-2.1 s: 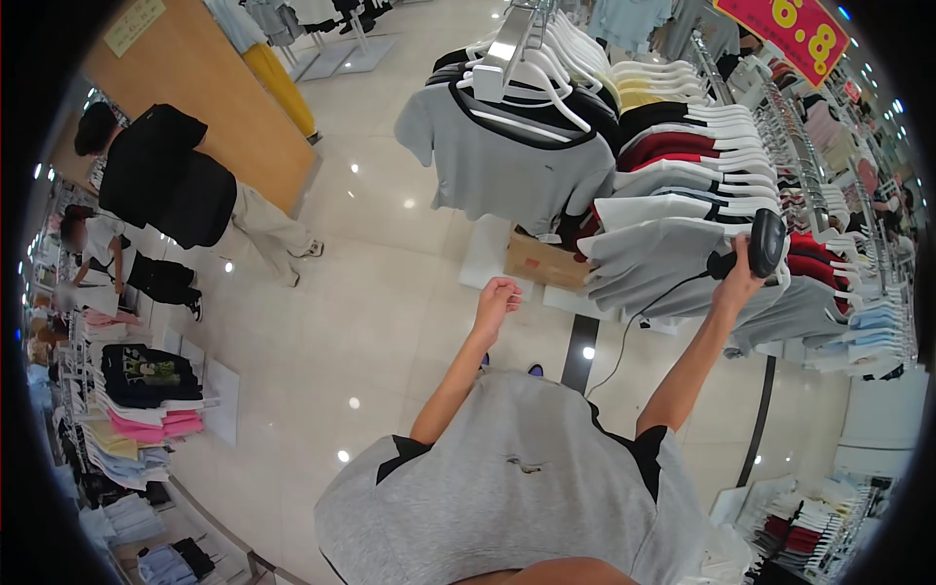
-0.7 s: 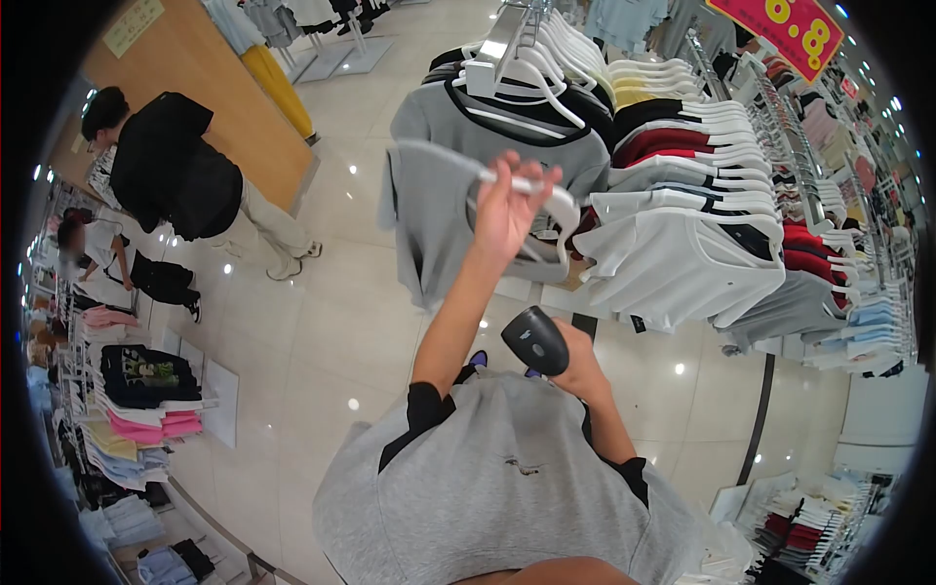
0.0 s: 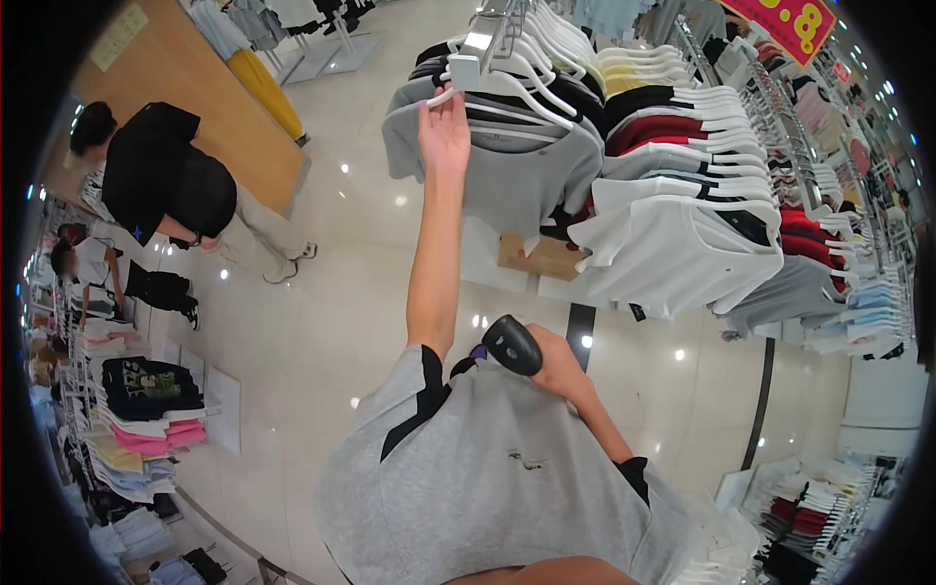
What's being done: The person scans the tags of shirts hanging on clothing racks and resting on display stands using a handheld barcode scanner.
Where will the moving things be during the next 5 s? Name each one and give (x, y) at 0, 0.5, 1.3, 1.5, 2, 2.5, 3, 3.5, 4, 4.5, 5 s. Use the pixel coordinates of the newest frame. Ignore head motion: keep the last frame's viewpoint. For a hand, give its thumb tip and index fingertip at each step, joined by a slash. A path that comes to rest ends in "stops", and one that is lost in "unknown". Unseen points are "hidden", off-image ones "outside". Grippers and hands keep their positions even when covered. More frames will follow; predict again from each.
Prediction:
black handheld barcode scanner: (512, 345) (543, 224) (573, 275) (554, 302) (554, 304) (649, 281) (767, 229) (609, 252) (543, 294) (556, 267) (578, 230)
plain gray T-shirt on hanger: (497, 175) (490, 183) (514, 202) (510, 195) (509, 192) (521, 171) (497, 178) (497, 178) (497, 178) (497, 178) hidden
plain white T-shirt on hanger: (673, 259) (673, 259) (673, 259) (673, 259) (673, 259) (673, 259) (674, 253) (624, 265) (473, 190) (497, 203) (501, 197)
left hand: (419, 105)/(437, 94) (489, 269)/(490, 264) (521, 272)/(521, 275) (528, 267)/(525, 270) (516, 263)/(504, 245) (528, 94)/(504, 61) (512, 206)/(506, 187) (585, 258)/(594, 232) (495, 115)/(512, 109) (465, 111)/(471, 108) (502, 235)/(494, 228)
right hand: (522, 362)/(519, 336) (543, 242)/(551, 222) (565, 293)/(568, 291) (547, 319)/(553, 317) (546, 319)/(552, 317) (631, 287)/(634, 281) (748, 223)/(765, 210) (594, 274)/(603, 240) (540, 316)/(541, 277) (540, 288)/(555, 251) (565, 241)/(570, 236)

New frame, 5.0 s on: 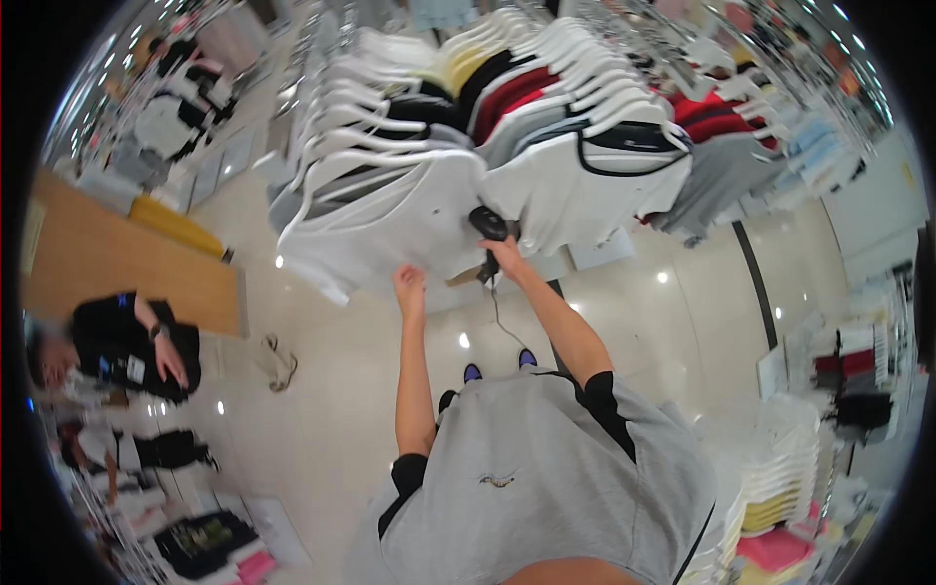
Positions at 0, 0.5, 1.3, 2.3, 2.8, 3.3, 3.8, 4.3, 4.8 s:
black handheld barcode scanner: (488, 227) (517, 260) (595, 344) (540, 323) (531, 345) (476, 360) (467, 353) (584, 251) (658, 145)
plain white T-shirt on hanger: (402, 234) (408, 228) (444, 244) (415, 253) (400, 255) (393, 256) (394, 264) (387, 241) (378, 236)
left hand: (420, 268)/(411, 265) (469, 291)/(436, 275) (525, 324)/(528, 328) (508, 304)/(510, 294) (484, 296)/(490, 291) (459, 289)/(461, 307) (453, 285)/(460, 311) (434, 261)/(437, 257) (362, 152)/(372, 148)
right hand: (480, 243)/(484, 235) (502, 285)/(498, 257) (563, 359)/(569, 329) (523, 332)/(531, 315) (519, 360)/(527, 358) (470, 379)/(475, 369) (459, 372)/(467, 373) (571, 248)/(572, 231) (661, 130)/(652, 123)

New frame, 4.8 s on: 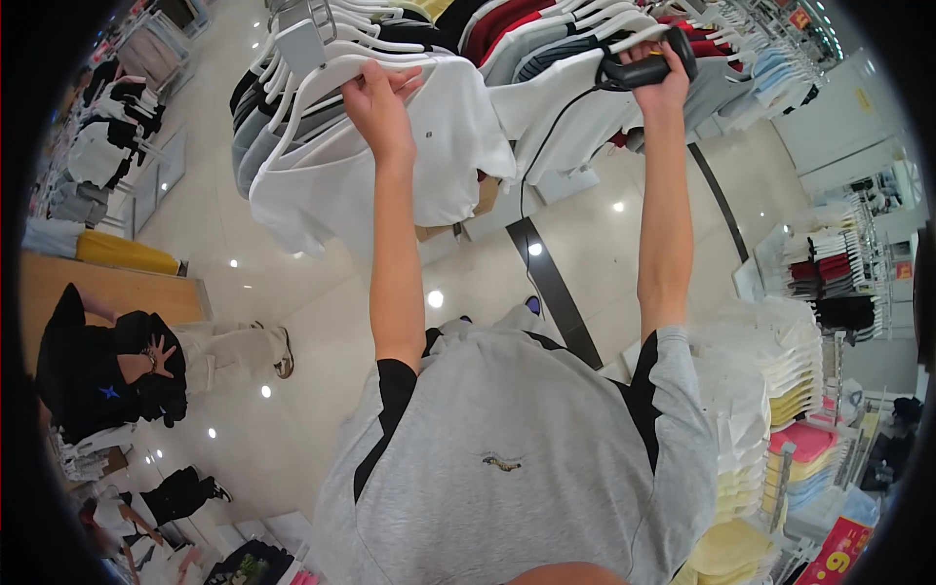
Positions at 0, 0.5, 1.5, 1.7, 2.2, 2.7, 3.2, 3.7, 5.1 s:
black handheld barcode scanner: (665, 60) (625, 82) (473, 179) (448, 161) (506, 197) (542, 252) (516, 279) (501, 271) (678, 54)
plain white T-shirt on hanger: (383, 168) (360, 176) hidden hidden hidden (292, 221) (292, 221) (292, 221) hidden
white T-shirt with black trim on hanger: (578, 110) (518, 178) (370, 188) (368, 191) (388, 201) (405, 185) (399, 192) (404, 196) (383, 183)
left hand: (371, 63)/(377, 62) (359, 63)/(376, 64) (298, 232)/(286, 240) (400, 246)/(391, 242) (459, 224)/(441, 223) (476, 239)/(454, 226) (470, 228)/(482, 232) (493, 240)/(494, 238) (357, 87)/(359, 81)
right hand: (667, 46)/(657, 40) (603, 74)/(602, 42) (471, 196)/(471, 187) (444, 183)/(444, 177) (506, 223)/(509, 216) (535, 270)/(534, 268) (514, 296)/(523, 290) (498, 286)/(506, 276) (671, 42)/(663, 30)

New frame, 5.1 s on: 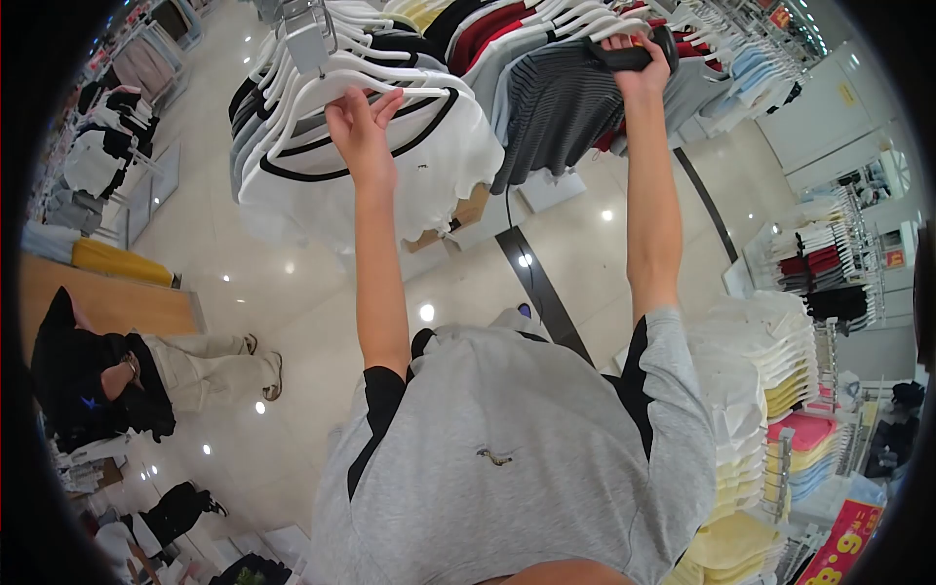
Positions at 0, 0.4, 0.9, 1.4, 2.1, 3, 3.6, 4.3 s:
black handheld barcode scanner: (651, 53) (622, 110) (392, 75) (360, 123) (556, 270) (498, 284) (479, 288) (533, 203)
white T-shirt with black trim on hanger: (373, 183) (372, 170) (246, 165) stops
dark striped T-shirt on hanger: (563, 110) (537, 151) (436, 193) (397, 190) (366, 194) (383, 198) (374, 196) (336, 111)
left hand: (350, 89)/(351, 85) (337, 53)/(342, 55) (304, 125)/(297, 122) (360, 205)/(347, 202) (452, 229)/(426, 237) (455, 228)/(464, 236) (470, 233)/(466, 243) (457, 256)/(447, 252)
right hand: (644, 41)/(636, 32) (608, 112)/(608, 74) (378, 126)/(366, 87) (367, 165)/(351, 133) (543, 282)/(545, 282) (498, 307)/(503, 305) (482, 304)/(490, 294) (523, 215)/(522, 210)

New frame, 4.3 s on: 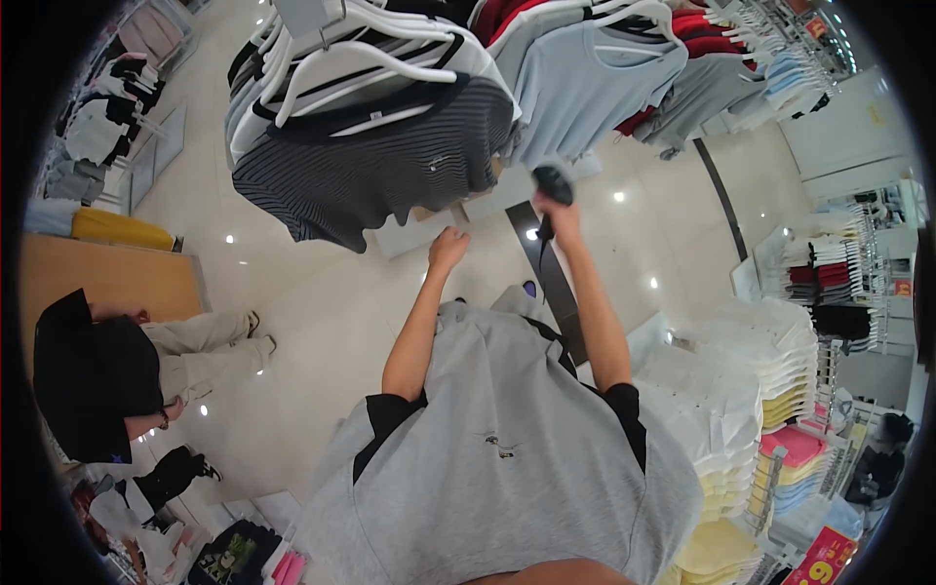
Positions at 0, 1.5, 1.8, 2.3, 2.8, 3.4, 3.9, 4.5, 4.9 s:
black handheld barcode scanner: (553, 187) (355, 147) (432, 187) (528, 217) (528, 236) (547, 252) (479, 257) (527, 237) (524, 236)
light blue T-shirt on hanger: (592, 85) (350, 191) (348, 178) (371, 161) (364, 158) (359, 165) (370, 162) (392, 158) (383, 160)
left hand: (467, 234)/(457, 229) (412, 242)/(405, 236) (367, 215)/(360, 206) (341, 26)/(328, 5) (438, 172)/(426, 157) (428, 202)/(418, 204) (456, 201)/(462, 201) (476, 227)/(494, 232) (476, 226)/(487, 233)
right hand: (540, 199)/(540, 193) (340, 189)/(328, 148) (421, 219)/(412, 195) (512, 230)/(511, 219) (515, 250)/(513, 240) (533, 263)/(531, 254) (476, 280)/(477, 249) (511, 258)/(508, 237) (512, 255)/(515, 248)

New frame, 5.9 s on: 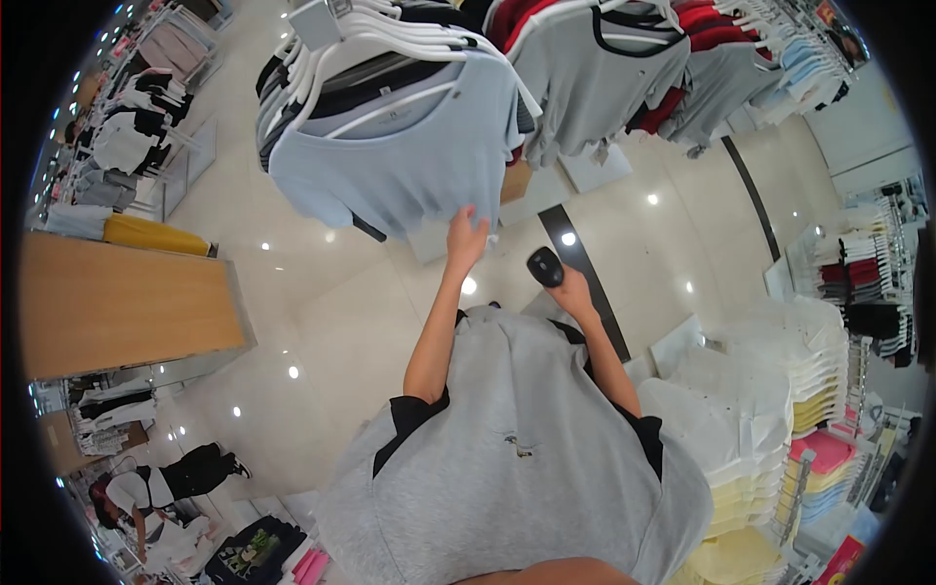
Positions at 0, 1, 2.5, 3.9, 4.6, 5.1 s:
black handheld barcode scanner: (546, 268) (674, 18) (502, 234) (554, 225) (573, 259) (568, 262)
gray T-shirt with black trim on hanger: (592, 80) (598, 79) (439, 176) (401, 182) stops
left hand: (482, 218)/(465, 206) (445, 225)/(444, 218) (348, 82)/(332, 82) (489, 230)/(494, 238) (498, 192)/(485, 189) (499, 178)/(489, 180)
right hand: (546, 282)/(553, 271) (663, 5)/outside (494, 267)/(484, 231) (542, 246)/(544, 244) (560, 275)/(566, 278) (556, 279)/(562, 279)

